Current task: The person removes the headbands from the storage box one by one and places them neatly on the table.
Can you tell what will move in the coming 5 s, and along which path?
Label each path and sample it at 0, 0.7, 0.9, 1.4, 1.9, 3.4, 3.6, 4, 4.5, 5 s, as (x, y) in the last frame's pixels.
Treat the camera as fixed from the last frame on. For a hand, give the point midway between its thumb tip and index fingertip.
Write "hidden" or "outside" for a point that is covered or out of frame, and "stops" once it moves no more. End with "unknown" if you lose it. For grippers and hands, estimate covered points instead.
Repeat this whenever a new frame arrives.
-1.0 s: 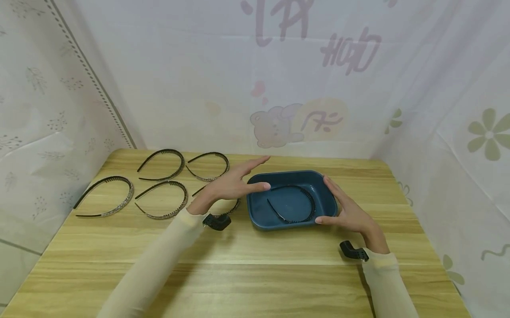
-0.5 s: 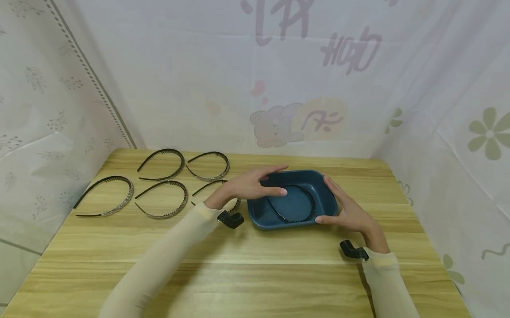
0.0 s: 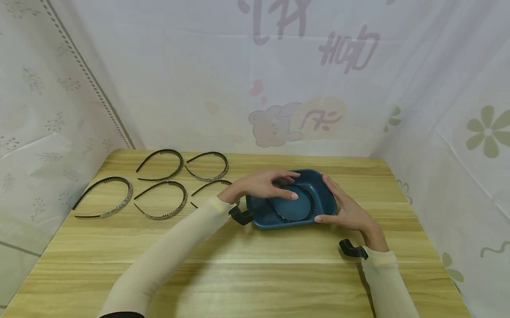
black toothed headband: (305, 191) (305, 191) (305, 191) (305, 191) (305, 192) (300, 172) (298, 166) (292, 159) (281, 151) (263, 149)
left hand: (293, 186) (301, 203) (303, 208) (302, 216) (299, 221) (298, 202) (298, 195) (294, 186) (284, 179) (266, 174)

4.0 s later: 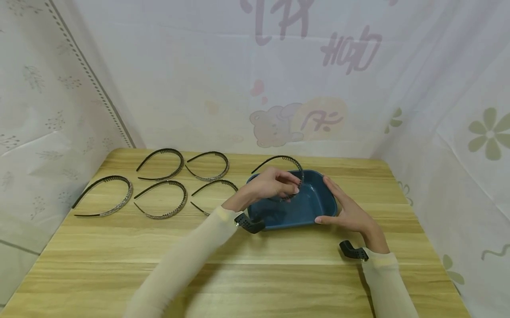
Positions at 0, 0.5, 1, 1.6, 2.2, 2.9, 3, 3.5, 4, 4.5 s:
black toothed headband: (292, 160) (282, 152) (263, 149) (228, 153) (202, 165) (192, 189) (193, 194) (195, 207) (197, 213) (198, 213)
left hand: (294, 187) (285, 180) (266, 174) (231, 173) (207, 182) (195, 207) (195, 211) (197, 225) (198, 229) (199, 230)

